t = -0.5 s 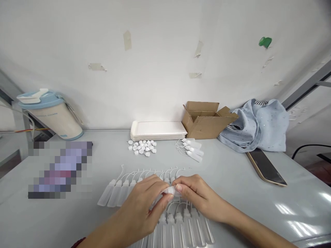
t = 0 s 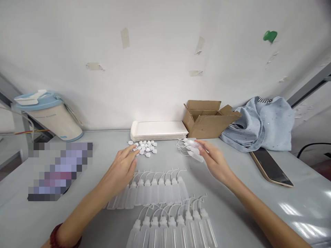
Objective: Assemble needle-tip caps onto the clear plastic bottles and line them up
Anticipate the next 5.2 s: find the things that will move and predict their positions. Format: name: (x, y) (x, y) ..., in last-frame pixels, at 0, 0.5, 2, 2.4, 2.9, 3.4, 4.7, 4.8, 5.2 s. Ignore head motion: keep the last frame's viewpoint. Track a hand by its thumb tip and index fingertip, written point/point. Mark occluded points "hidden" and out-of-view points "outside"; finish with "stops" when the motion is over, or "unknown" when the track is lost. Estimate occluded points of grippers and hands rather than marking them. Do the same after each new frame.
clear plastic squeeze bottle: (209, 231) (209, 231) (214, 222) (196, 195) (180, 198) (180, 191) (182, 196) (183, 199) (184, 198)
white needle-tip cap: hidden (139, 153) (147, 165) (163, 180) (171, 187) (171, 189) (173, 194) (174, 197) (175, 197)
left hand: (137, 158)/(141, 152) (138, 159)/(142, 155) (148, 166)/(149, 165) (165, 180)/(165, 178) (172, 189)/(175, 186) (170, 190)/(175, 189) (173, 198)/(175, 204) (174, 199)/(176, 204) (175, 201)/(178, 196)
right hand: (198, 149)/(192, 145) (203, 143)/(200, 139) (214, 220)/(233, 226) (197, 196)/(210, 201) (179, 202)/(180, 211) (182, 188)/(172, 190) (182, 186)/(178, 186) (182, 186)/(178, 186) (181, 181)/(181, 186)

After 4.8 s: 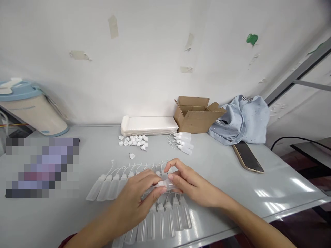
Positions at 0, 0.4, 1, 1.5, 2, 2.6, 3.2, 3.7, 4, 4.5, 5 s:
clear plastic squeeze bottle: (169, 184) (170, 184) (170, 186) (167, 183) (165, 176) (165, 176) (185, 137) stops
clear plastic squeeze bottle: (185, 214) (185, 214) (185, 214) (185, 214) (185, 214) (185, 214) (185, 214) (185, 214) (185, 214) (185, 214) (190, 206)
white needle-tip cap: (161, 184) (162, 184) (163, 186) (161, 184) (159, 177) (157, 177) (178, 136) stops
left hand: (162, 185)/(163, 190) (162, 187)/(165, 183) (163, 187)/(162, 195) (160, 186)/(163, 189) (158, 180)/(159, 189) (159, 179)/(160, 187) (133, 156)/(137, 153) (131, 157)/(134, 158) (132, 157)/(134, 161) (136, 155)/(133, 159) (141, 157)/(135, 161)
right hand: (168, 173)/(166, 175) (168, 169)/(168, 174) (167, 173)/(168, 175) (167, 174)/(170, 182) (167, 173)/(165, 177) (167, 170)/(167, 178) (187, 142)/(184, 140) (188, 141)/(187, 141) (189, 141)/(187, 142) (189, 204)/(209, 200) (192, 209)/(207, 214)

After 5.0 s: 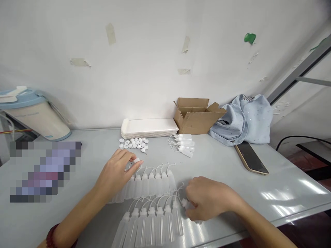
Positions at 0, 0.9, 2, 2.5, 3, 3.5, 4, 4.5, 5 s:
clear plastic squeeze bottle: (190, 210) (172, 186) (167, 189) (164, 190) (165, 183) (166, 181) (167, 184) stops
white needle-tip cap: (137, 160) (157, 181) (156, 188) (155, 188) (156, 183) (157, 182) (159, 185) (159, 187) (160, 188)
left hand: (141, 160)/(135, 164) (159, 184)/(163, 181) (157, 188)/(164, 190) (158, 186)/(159, 196) (156, 184)/(162, 186) (155, 179)/(155, 194) (158, 188)/(159, 191) (159, 188)/(155, 201) (159, 191)/(158, 197)
right hand: (193, 213)/(208, 219) (169, 184)/(175, 197) (161, 192)/(166, 194) (161, 183)/(166, 197) (165, 181)/(162, 186) (164, 181)/(160, 185) (165, 174)/(176, 191) (165, 176)/(173, 191) (165, 173)/(178, 188)

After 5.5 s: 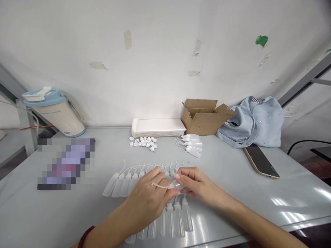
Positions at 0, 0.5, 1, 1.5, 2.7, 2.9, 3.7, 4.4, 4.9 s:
clear plastic squeeze bottle: (177, 185) (197, 146) (203, 140) (198, 141) (195, 137) stops
clear plastic squeeze bottle: (187, 216) (187, 216) (187, 216) (187, 216) (187, 216) (187, 216) (187, 216) (194, 215) (191, 188)
white needle-tip cap: (171, 186) (189, 144) (194, 137) (190, 139) (188, 135) stops
white needle-tip cap: hidden hidden hidden (146, 146) (146, 152) (146, 154) (156, 164) (159, 166) (165, 178)
left hand: (176, 187)/(166, 201) (149, 151)/(155, 151) (146, 150)/(151, 153) (147, 150)/(152, 151) (143, 153)/(148, 153) (143, 154)/(149, 154) (154, 164)/(160, 164) (158, 166)/(163, 167) (166, 179)/(164, 173)
right hand: (174, 175)/(187, 187) (201, 141)/(207, 156) (200, 140)/(203, 138) (197, 142)/(199, 140) (202, 139)/(198, 137) (201, 140)/(198, 139) (188, 217)/(209, 221) (196, 223)/(212, 214) (191, 191)/(197, 203)

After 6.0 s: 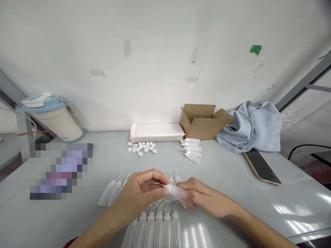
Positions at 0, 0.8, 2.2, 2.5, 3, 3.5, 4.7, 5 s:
clear plastic squeeze bottle: (179, 194) (175, 190) (176, 181) (176, 179) (176, 185) (175, 185) (193, 163) (194, 162)
white needle-tip cap: (170, 188) (166, 186) (168, 183) (167, 180) (171, 188) (168, 186) (186, 160) (190, 160)
left hand: (169, 188)/(168, 186) (166, 180)/(162, 199) (167, 186)/(171, 180) (166, 175)/(161, 200) (170, 191)/(171, 195) (168, 182)/(165, 204) (138, 154)/(141, 152) (140, 155)/(140, 155)
right hand: (179, 193)/(188, 206) (176, 192)/(189, 201) (178, 177)/(175, 187) (176, 183)/(171, 178) (179, 176)/(177, 187) (181, 184)/(173, 183) (193, 164)/(194, 162) (197, 165)/(198, 165)

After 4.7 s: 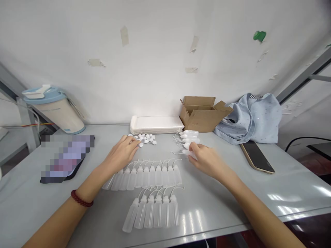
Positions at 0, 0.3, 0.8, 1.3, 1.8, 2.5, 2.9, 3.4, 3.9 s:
clear plastic squeeze bottle: (177, 175) (177, 175) (177, 175) (179, 174) (176, 177) (175, 174) (175, 174) (177, 179) (173, 169)
clear plastic squeeze bottle: (108, 182) (108, 180) (107, 178) (106, 175) (91, 174) hidden hidden hidden hidden
white needle-tip cap: (141, 145) (141, 146) (143, 148) (150, 154) (161, 166) (166, 173) (168, 173) (169, 178) (162, 169)
left hand: (138, 146)/(141, 144) (140, 147)/(140, 148) (142, 150)/(142, 149) (149, 156)/(149, 155) (161, 170)/(162, 169) (165, 176)/(164, 178) (164, 177)/(170, 178) (169, 183)/(174, 183) (165, 172)/(160, 184)
right hand: (192, 155)/(192, 153) (195, 156)/(196, 156) (180, 163)/(181, 165) (179, 172)/(187, 177) (175, 178)/(176, 182) (173, 173)/(171, 177) (174, 170)/(178, 180) (172, 167)/(183, 181) (173, 168)/(170, 172)

